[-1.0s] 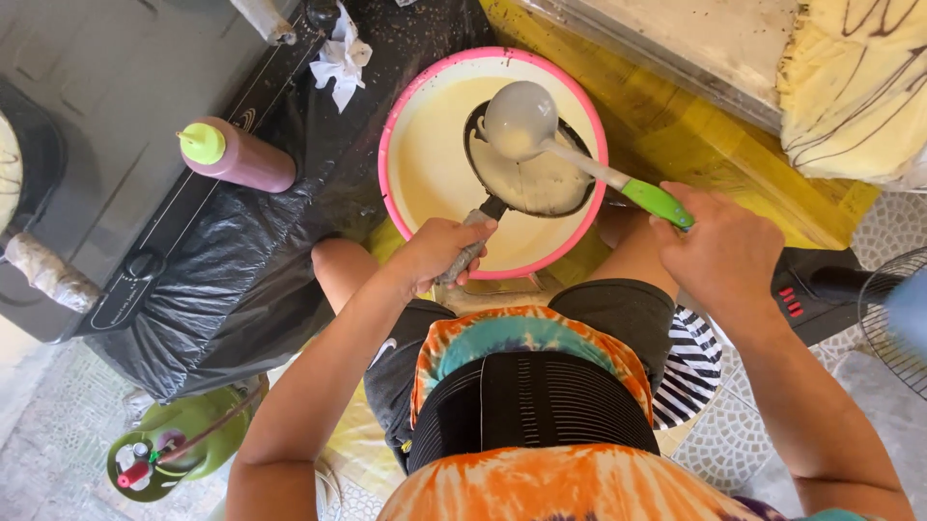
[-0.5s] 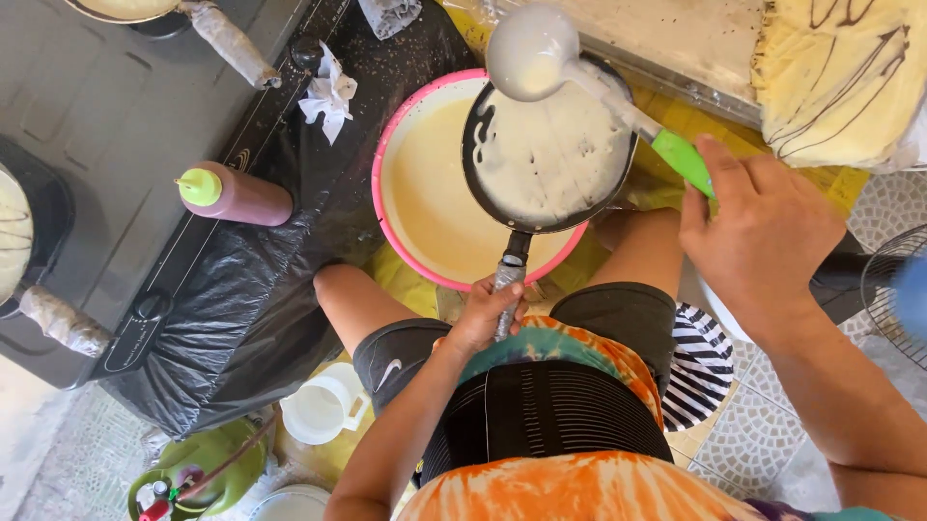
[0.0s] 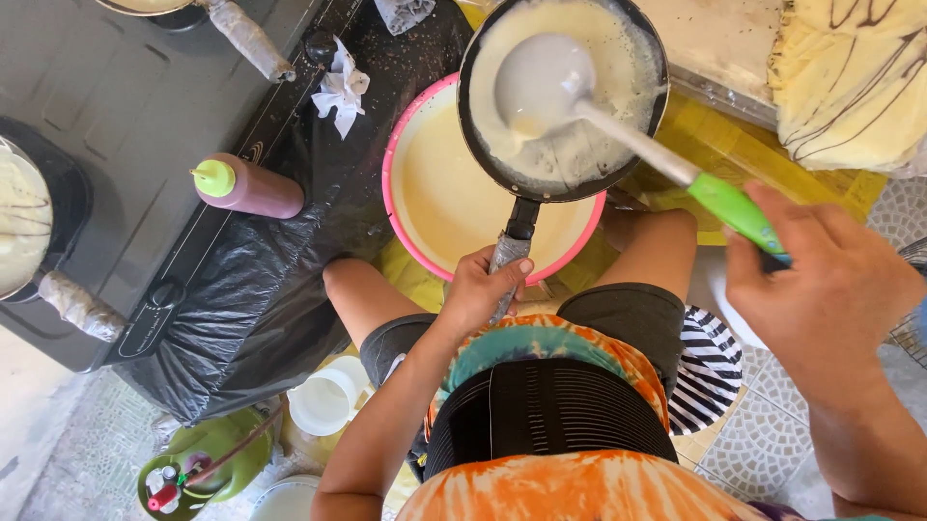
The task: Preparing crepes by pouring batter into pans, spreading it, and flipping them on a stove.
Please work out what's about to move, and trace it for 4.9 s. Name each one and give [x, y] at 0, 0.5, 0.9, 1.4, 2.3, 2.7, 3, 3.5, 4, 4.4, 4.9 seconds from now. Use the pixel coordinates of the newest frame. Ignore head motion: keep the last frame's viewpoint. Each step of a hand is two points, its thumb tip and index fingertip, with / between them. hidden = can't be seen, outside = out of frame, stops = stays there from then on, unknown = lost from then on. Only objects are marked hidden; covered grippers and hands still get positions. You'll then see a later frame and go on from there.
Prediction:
ladle with green handle: [637, 142] [650, 121] [569, 209] [558, 219] [572, 251] [576, 250] [592, 258] stops
black crepe pan with wrapped handle: [563, 94] [545, 106] [467, 142] [455, 145] [510, 161] [494, 160] [471, 154] [430, 163] outside outside outside
black crepe pan with wrapped handle: [152, 6] [152, 6] [152, 6] [152, 6] [152, 6] [152, 6] [152, 6] outside outside [741, 86] outside
crepe with chocolate stripes: [148, 4] [148, 4] [148, 4] [148, 4] [148, 4] [148, 4] [148, 4] outside outside [742, 83] [871, 53]
left hand: [526, 268]/[522, 272] [506, 262]/[503, 268] [427, 256]/[396, 262] [411, 264]/[383, 267] [450, 257]/[428, 265] [446, 254]/[424, 265] [438, 256]/[424, 265] [431, 262]/[436, 275] [197, 30]/[234, 48] [221, 6]/[254, 18] [217, 54]/[252, 99]
right hand: [746, 221]/[756, 179] [725, 212]/[750, 171] [626, 238]/[626, 223] [609, 258]/[613, 240] [584, 262]/[582, 247] [586, 217]/[593, 192] [440, 129]/[437, 94] [206, 1]/[230, 52] [550, 4]/[503, 19] [787, 243]/[739, 217] [896, 163]/outside

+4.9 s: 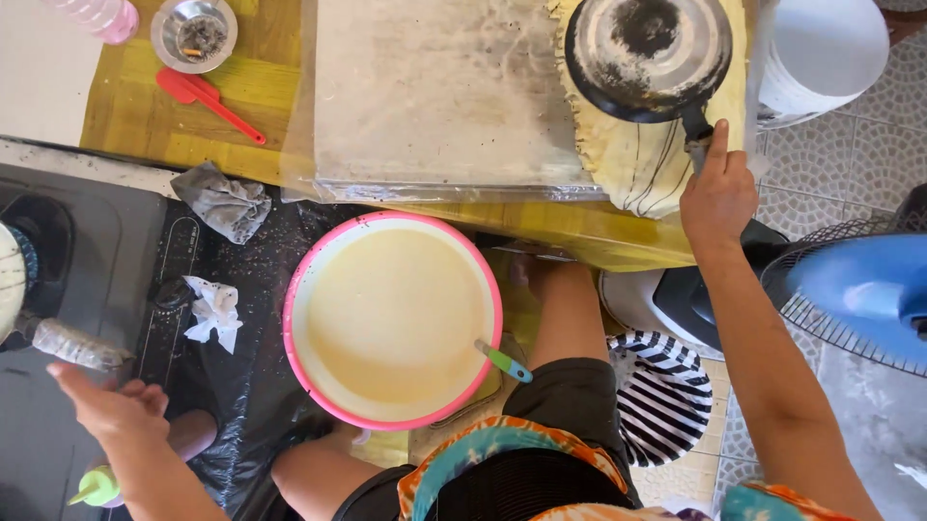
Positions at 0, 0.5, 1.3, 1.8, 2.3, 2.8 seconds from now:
black crepe pan with wrapped handle: [647, 46] [304, 173] outside [339, 391] [286, 382] outside
chocolate squeeze bottle with green cap: [152, 456] [152, 456] [158, 430] [377, 348] [406, 352] [153, 458]
left hand: [58, 378]/[123, 374] [442, 372]/[410, 325] outside [374, 485]/[384, 497] [326, 497]/[345, 496] outside
right hand: [703, 178]/[724, 122] [464, 270]/[463, 321] [159, 456]/[151, 402] [385, 382]/[390, 322] [393, 378]/[402, 307] [188, 478]/[153, 423]

